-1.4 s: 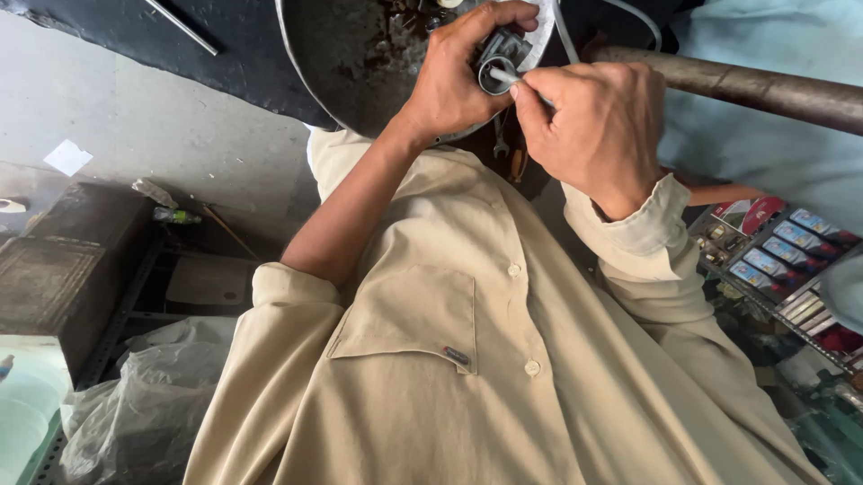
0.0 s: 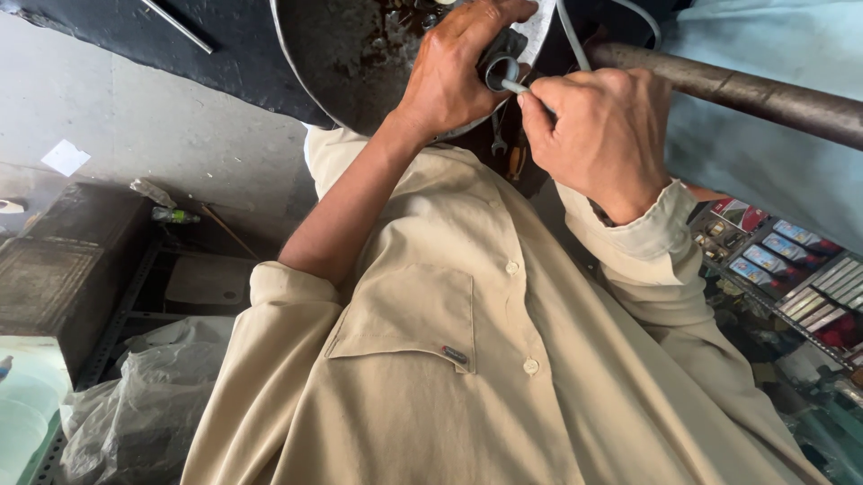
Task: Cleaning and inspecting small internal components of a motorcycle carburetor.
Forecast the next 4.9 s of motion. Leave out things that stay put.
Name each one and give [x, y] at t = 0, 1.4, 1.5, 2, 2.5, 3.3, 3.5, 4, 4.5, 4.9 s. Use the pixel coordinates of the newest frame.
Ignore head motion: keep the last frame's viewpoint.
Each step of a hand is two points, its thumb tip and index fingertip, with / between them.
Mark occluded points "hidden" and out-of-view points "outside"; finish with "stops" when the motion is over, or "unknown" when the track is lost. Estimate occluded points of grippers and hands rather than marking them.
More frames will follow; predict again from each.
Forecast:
grey metal carburetor body: [502, 63] [493, 52] [493, 53] [495, 55] [468, 43] [484, 45] [486, 43] [485, 40] stops
thin grey air hose: [572, 40] [575, 36] [568, 40] [568, 39] [586, 18] [603, 34] [602, 33] [611, 34] [607, 35] [603, 40]
left hand: [517, 73]/[526, 5] [512, 73]/[504, 15] [511, 73]/[505, 17] [501, 75]/[506, 13] [492, 75]/[458, 15] [505, 81]/[465, 18] [509, 78]/[462, 18] [506, 68]/[459, 15] [509, 68]/[462, 14] [513, 62]/[460, 8]
right hand: [519, 94]/[552, 119] [522, 80]/[537, 96] [517, 84]/[535, 101] [503, 82]/[523, 95] [545, 68]/[551, 65] [511, 83]/[520, 71] stops

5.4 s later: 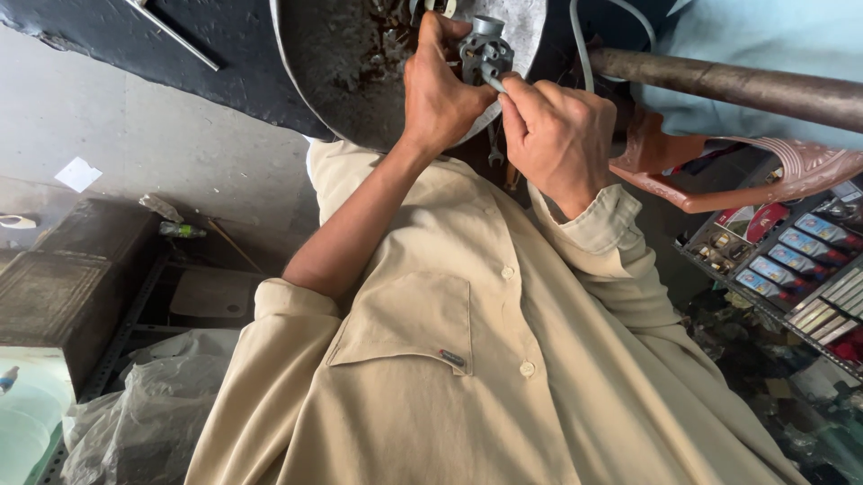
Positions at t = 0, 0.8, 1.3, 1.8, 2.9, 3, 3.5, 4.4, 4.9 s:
thin grey air hose: [584, 57] [588, 63] [601, 81] [593, 100] [591, 92] [589, 92] [591, 84] [584, 80] [578, 80]
left hand: [500, 77]/[460, 31] [503, 79]/[466, 25] [502, 92]/[477, 30] [494, 100]/[482, 38] [493, 103]/[496, 11] [495, 102]/[495, 12] [498, 104]/[498, 11] [497, 97]/[505, 16] [497, 95]/[501, 17]
right hand: [499, 96]/[508, 80] [504, 93]/[513, 81] [516, 93]/[525, 84] [510, 96]/[521, 89] [516, 84]/[530, 72] [514, 84]/[527, 71] [528, 79]/[541, 69] [511, 69]/[524, 56] [510, 70]/[521, 59]

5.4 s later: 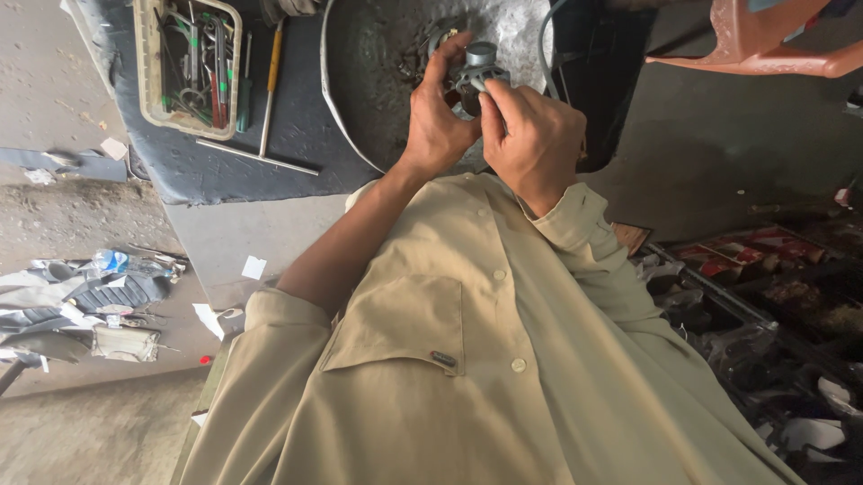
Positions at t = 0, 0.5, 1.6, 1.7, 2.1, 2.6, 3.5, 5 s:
grey metal carburetor body: [479, 73] [478, 73] [481, 73] [481, 74] [475, 70] [474, 71] [474, 75] [489, 92]
thin grey air hose: [547, 70] [547, 73] [546, 72] [544, 72] [549, 70] [548, 69] [552, 69] [579, 21]
left hand: [495, 101]/[466, 35] [494, 100]/[464, 33] [490, 100]/[466, 38] [490, 97]/[468, 38] [488, 93]/[432, 27] [491, 96]/[451, 40] [487, 102]/[456, 46] [460, 89]/[479, 79]
right hand: [483, 96]/[487, 82] [484, 95]/[489, 82] [480, 103]/[485, 90] [480, 101]/[484, 88] [484, 98]/[491, 85] [482, 96]/[489, 86] [490, 103]/[496, 90] [508, 97]/[515, 97]

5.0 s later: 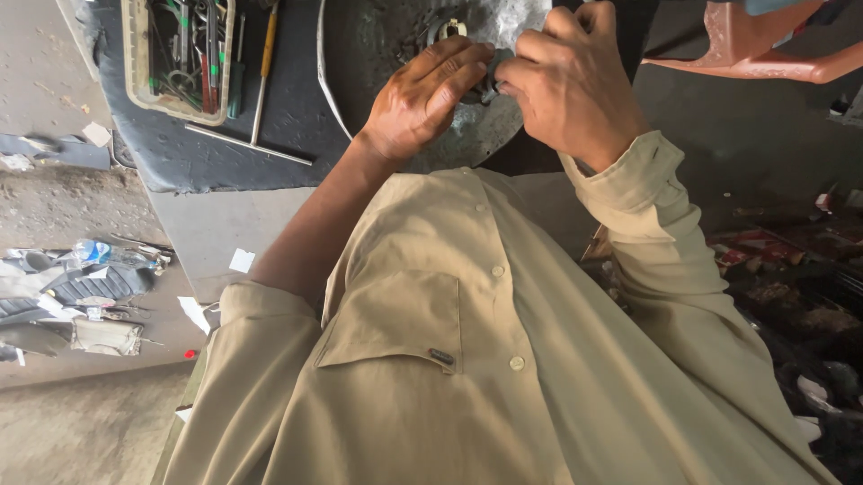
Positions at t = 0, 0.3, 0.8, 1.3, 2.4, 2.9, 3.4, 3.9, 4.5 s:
grey metal carburetor body: [487, 78] [489, 80] [495, 96] [478, 106] [467, 89] stops
thin grey air hose: [580, 7] [585, 2] [576, 28] [585, 24] [561, 49] [562, 50] stops
left hand: [457, 75]/[476, 64] [465, 86]/[482, 66] [459, 108]/[489, 88] [443, 119]/[470, 91] [460, 106]/[449, 73] [463, 105]/[446, 69] [468, 100]/[446, 67] [460, 102]/[442, 67] [450, 101]/[441, 68]
right hand: [506, 84]/[513, 85] [508, 90]/[513, 88] [518, 116]/[524, 108] [515, 105]/[527, 103] [480, 110]/[487, 101] [482, 107]/[490, 98] [480, 104]/[487, 96] [501, 96]/[500, 77] [489, 90]/[520, 98]

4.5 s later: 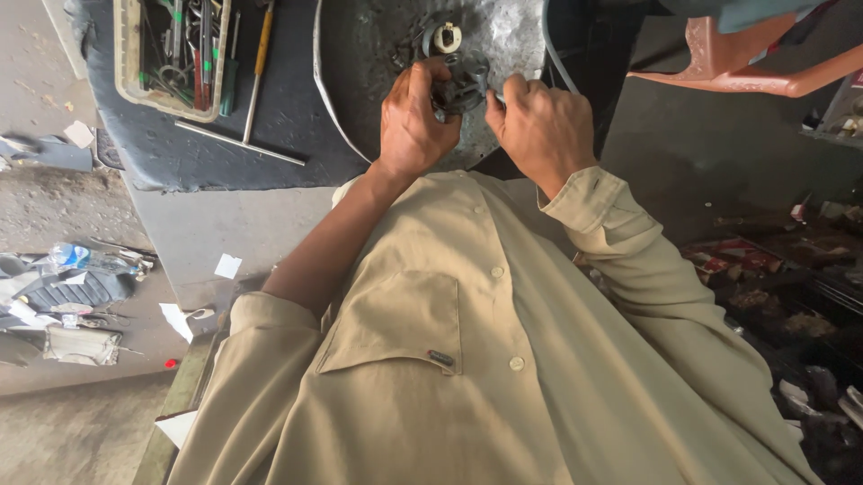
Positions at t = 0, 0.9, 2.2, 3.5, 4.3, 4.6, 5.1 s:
grey metal carburetor body: [461, 89] [460, 82] [458, 79] [458, 76] [443, 70] [447, 53] [457, 58]
thin grey air hose: [558, 63] [553, 67] [551, 73] [548, 75] [545, 57] [552, 43] [565, 24]
left hand: [448, 106]/[441, 73] [447, 101]/[441, 68] [461, 101]/[439, 66] [470, 93]/[447, 69] [461, 91]/[425, 59] [461, 82]/[422, 54] [444, 67]/[445, 51]
right hand: [487, 95]/[518, 104] [481, 90]/[512, 103] [485, 94]/[493, 83] [472, 92]/[477, 82] [470, 94]/[476, 84] [481, 98]/[486, 84] [507, 79]/[509, 62]

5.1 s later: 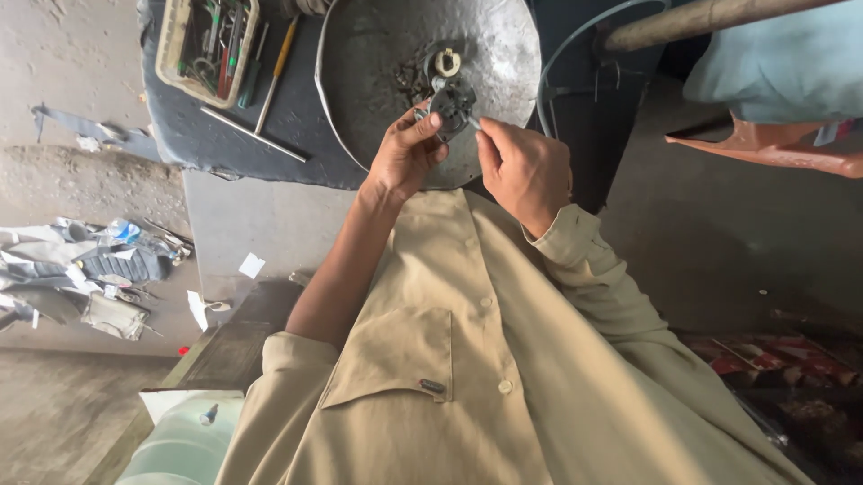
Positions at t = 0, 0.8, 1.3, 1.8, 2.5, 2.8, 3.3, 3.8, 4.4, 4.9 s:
grey metal carburetor body: [450, 108] [413, 66] [371, 41] outside outside outside outside [319, 2] [301, 5] outside
thin grey air hose: [542, 94] outside outside outside hidden hidden hidden hidden hidden hidden
dirty brown rag: [310, 5] [310, 5] [310, 5] outside outside outside outside outside outside outside
left hand: [436, 114]/[443, 100] [386, 72]/[422, 86] [373, 61]/[362, 33] outside outside outside outside outside outside/[314, 7] outside
right hand: [478, 133]/[481, 119] [521, 74]/[537, 31] outside unknown

